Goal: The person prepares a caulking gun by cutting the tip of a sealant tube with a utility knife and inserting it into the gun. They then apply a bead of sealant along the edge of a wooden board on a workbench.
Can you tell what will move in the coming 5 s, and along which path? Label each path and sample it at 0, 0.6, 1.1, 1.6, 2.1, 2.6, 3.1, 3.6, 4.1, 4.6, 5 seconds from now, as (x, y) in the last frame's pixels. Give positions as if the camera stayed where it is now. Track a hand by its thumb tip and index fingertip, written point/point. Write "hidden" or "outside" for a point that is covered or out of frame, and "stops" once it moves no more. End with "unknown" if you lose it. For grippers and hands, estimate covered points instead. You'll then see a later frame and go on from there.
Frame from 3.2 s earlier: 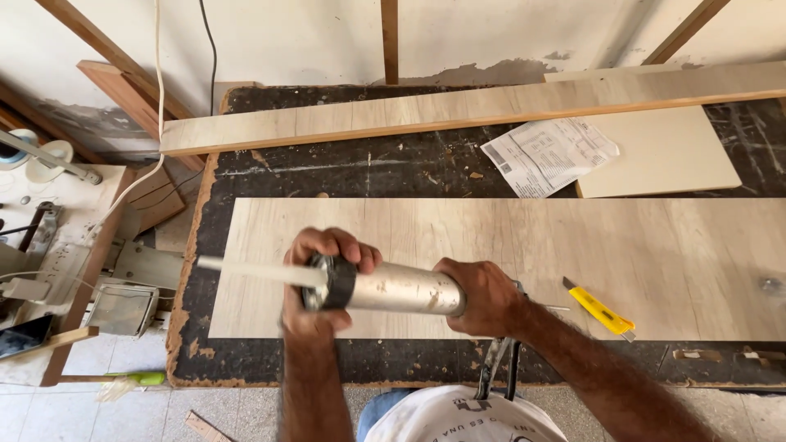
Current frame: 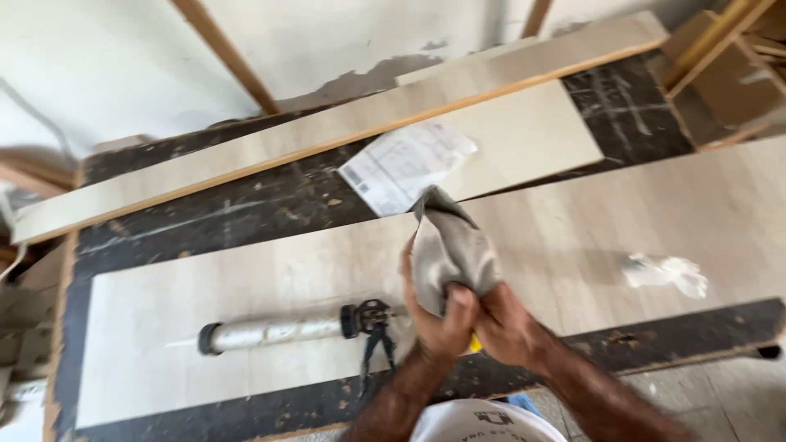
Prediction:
grey cloth rag: (450, 252) (294, 164) (302, 195) (294, 199) stops
printed paper sheet: (403, 163) (403, 163) (403, 163) (403, 163) (399, 164) (389, 168) (409, 161) (386, 242) (355, 431) outside outside
clear plastic bag: (663, 274) (663, 274) (636, 277) (489, 136) (496, 136) stops
left hand: (477, 304)/(443, 241) (305, 163)/(278, 152) (319, 220)/(303, 197) (304, 304)/(293, 292) (322, 328)/(316, 317) (326, 309)/(325, 293) (292, 431)/(289, 403) (281, 331)/(286, 320) (291, 382)/(294, 385) outside outside
right hand: (471, 307)/(473, 269) (477, 335)/(461, 314) (638, 268)/(644, 274) (494, 134)/(492, 133) (430, 154)/(435, 158) (426, 185)/(428, 192) (421, 160)/(425, 173) (424, 250)/(434, 265) (400, 395)/(393, 396) outside outside

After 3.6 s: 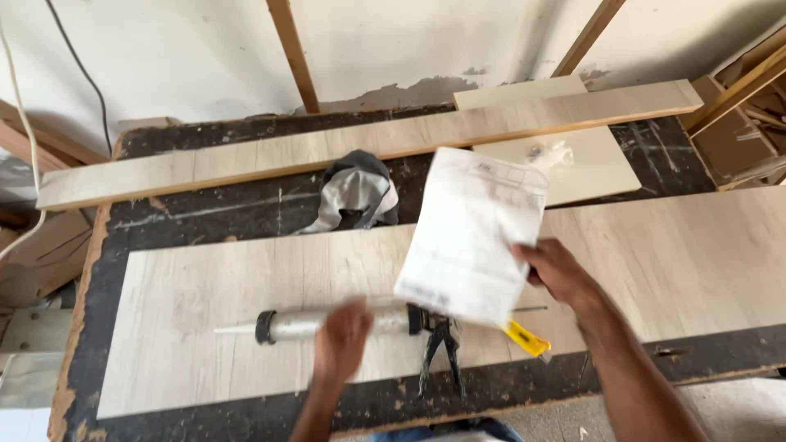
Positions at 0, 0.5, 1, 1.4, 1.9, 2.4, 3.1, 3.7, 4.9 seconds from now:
printed paper sheet: (473, 236) (462, 411) outside outside outside outside hidden hidden hidden
left hand: (374, 312)/(369, 304) (388, 362)/(395, 365) outside outside outside outside (116, 431)/(122, 428) (329, 422)/(333, 408) (556, 278)/(550, 275)
right hand: (512, 245)/(516, 261) (510, 376)/(503, 377) outside outside outside outside outside outside unknown

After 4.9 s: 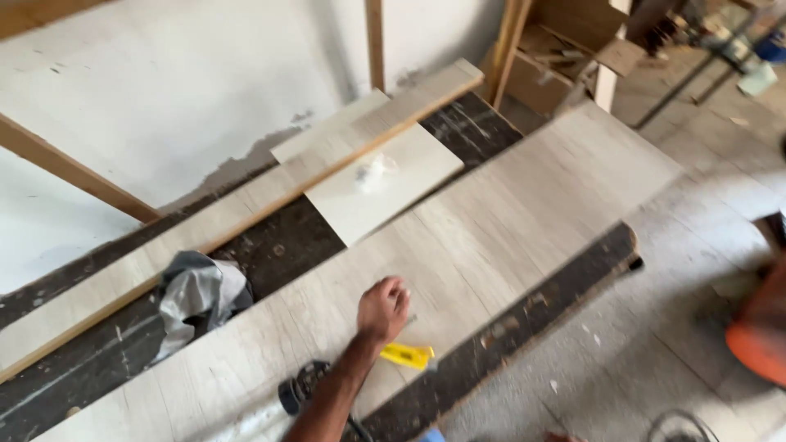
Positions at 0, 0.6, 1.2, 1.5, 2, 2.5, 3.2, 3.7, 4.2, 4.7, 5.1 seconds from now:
clear plastic bag: (375, 172) (380, 176) (372, 257) (370, 288) (375, 285) (373, 276) (382, 272) (390, 262) (411, 248) (407, 269) (400, 268)
left hand: (405, 289)/(401, 287) (391, 192)/(389, 184) (353, 313)/(360, 297) (343, 309)/(339, 300) (363, 268)/(361, 270) (351, 267)/(352, 270) (375, 261)/(376, 259) (455, 269)/(456, 273) (407, 286)/(409, 279) (343, 272)/(356, 277) (337, 274)/(355, 262)

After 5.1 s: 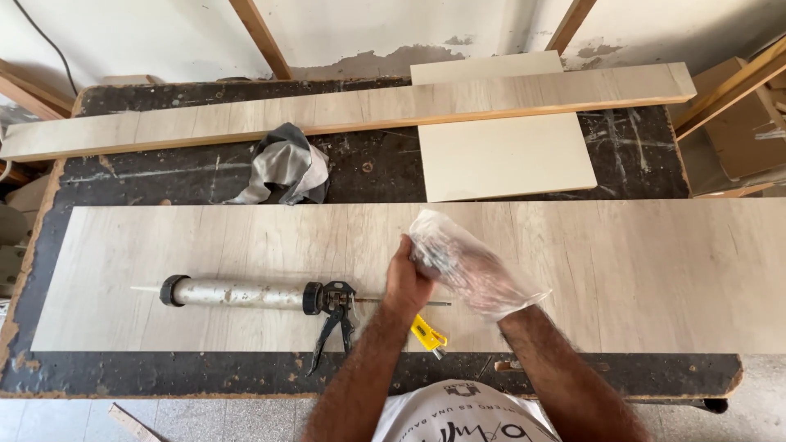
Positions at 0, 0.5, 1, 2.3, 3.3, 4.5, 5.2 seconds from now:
clear plastic bag: (467, 264) (452, 231) (451, 206) (357, 152) stops
bunch of small dark hardware pieces: (436, 258) hidden hidden (470, 173) stops
left hand: (407, 232)/(429, 230) (411, 207)/(432, 209) (426, 169)/(443, 183) (414, 187)/(411, 169) (410, 228)/(412, 219) (238, 320)/(238, 331) (230, 276)/(234, 279)
right hand: (464, 236)/(442, 242) (463, 228)/(444, 233) (443, 197)/(428, 201) (489, 161)/(486, 158) (508, 273)/(504, 275) (347, 331)/(361, 325) (325, 350)/(301, 331)

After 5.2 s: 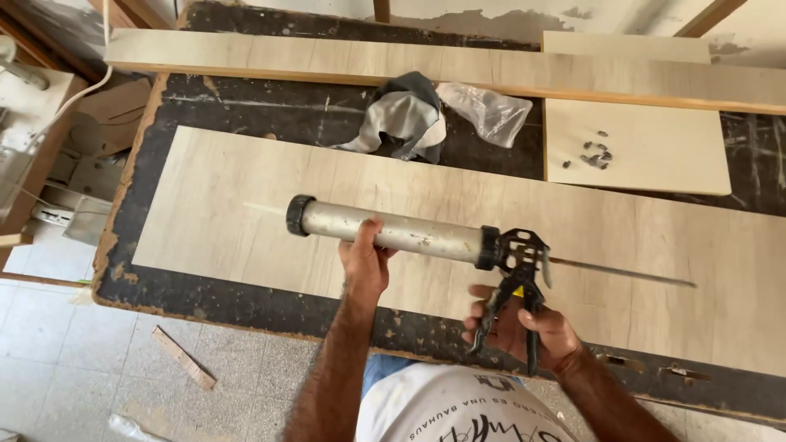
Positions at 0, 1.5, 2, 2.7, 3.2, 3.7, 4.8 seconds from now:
metal caulking gun: (424, 237) (508, 234) (515, 239) (518, 244) (521, 247) (522, 250) (526, 251)
left hand: (376, 218)/(369, 222) (455, 212)/(428, 203) (460, 213)/(434, 202) (465, 214)/(442, 208) (466, 215)/(444, 208) (473, 216)/(453, 215) (470, 215)/(450, 206)
right hand: (521, 312)/(473, 288) (582, 311)/(580, 325) (605, 324)/(564, 314) (586, 329)/(577, 338) (599, 335)/(567, 329) (587, 334)/(575, 343) (603, 337)/(563, 330)

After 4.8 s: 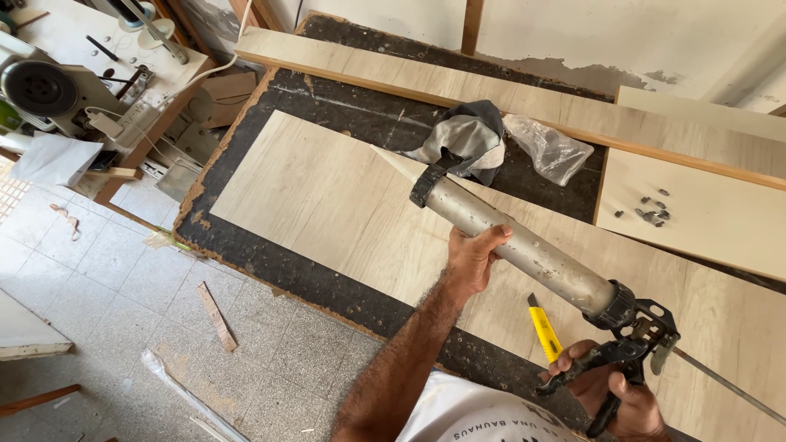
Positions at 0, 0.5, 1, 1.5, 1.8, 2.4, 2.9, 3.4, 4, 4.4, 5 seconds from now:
left hand: (508, 228)/(491, 218) (510, 227)/(492, 219) (508, 227)/(491, 219) (510, 228)/(495, 221) (509, 227)/(490, 217) (508, 228)/(492, 219) (507, 227)/(494, 220) (506, 227)/(489, 217) (507, 225)/(492, 214) (506, 224)/(485, 212) (524, 241)/(480, 233)
right hand: (616, 371)/(578, 358) (605, 366)/(591, 377) (606, 373)/(589, 378) (606, 367)/(590, 377) (605, 370)/(593, 381) (615, 376)/(578, 360) (605, 374)/(590, 380) (606, 374)/(591, 382) (609, 372)/(595, 383) (612, 373)/(596, 381) (624, 406)/(589, 381)

